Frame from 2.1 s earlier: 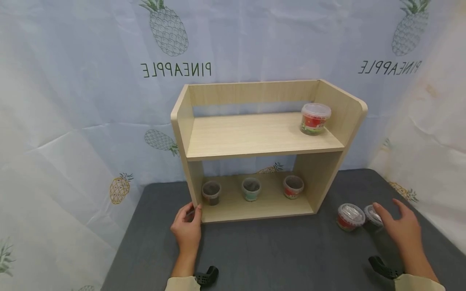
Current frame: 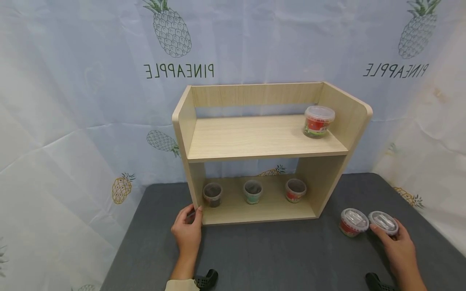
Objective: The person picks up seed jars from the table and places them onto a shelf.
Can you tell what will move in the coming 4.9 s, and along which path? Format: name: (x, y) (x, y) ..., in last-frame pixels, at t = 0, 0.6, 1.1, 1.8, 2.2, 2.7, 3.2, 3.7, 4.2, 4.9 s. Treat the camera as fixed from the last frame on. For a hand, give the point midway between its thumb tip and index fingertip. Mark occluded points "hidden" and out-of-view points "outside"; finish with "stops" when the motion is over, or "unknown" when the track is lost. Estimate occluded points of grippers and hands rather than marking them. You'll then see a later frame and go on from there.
clear seed jar with teal label: (382, 225) (382, 225) (383, 225) (386, 226) (387, 227) (391, 226) (399, 206) (385, 163) (323, 128) (268, 120)
right hand: (391, 222) (389, 222) (390, 222) (396, 224) (397, 224) (401, 223) (412, 202) (396, 157) (326, 120) (269, 107)

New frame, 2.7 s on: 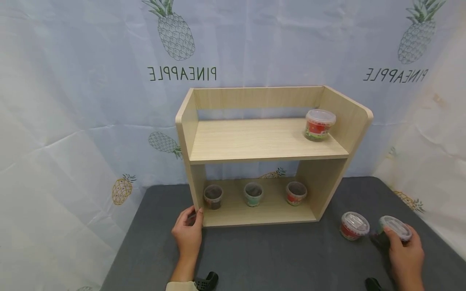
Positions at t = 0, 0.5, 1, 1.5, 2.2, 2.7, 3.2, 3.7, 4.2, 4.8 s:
clear seed jar with teal label: (392, 230) (399, 210) (386, 166) (324, 131) (270, 122) (260, 124) stops
right hand: (402, 227) (412, 205) (397, 161) (327, 124) (271, 110) (261, 112) stops

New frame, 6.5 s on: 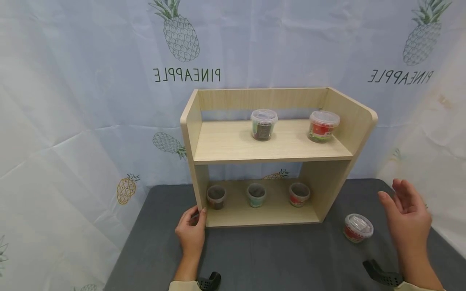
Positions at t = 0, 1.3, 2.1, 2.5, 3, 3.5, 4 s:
right hand: (397, 187) (364, 224) stops

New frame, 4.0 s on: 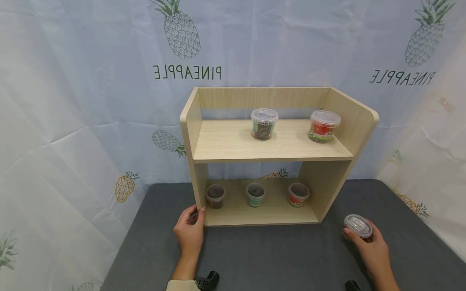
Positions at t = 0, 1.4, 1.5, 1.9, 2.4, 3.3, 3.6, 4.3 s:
clear seed jar with red label: (357, 228) (365, 166) (346, 156) (263, 137) (215, 124) (209, 125) stops
right hand: (362, 225) (371, 157) (349, 147) (259, 124) (211, 114) (205, 116) (204, 118) (224, 136)

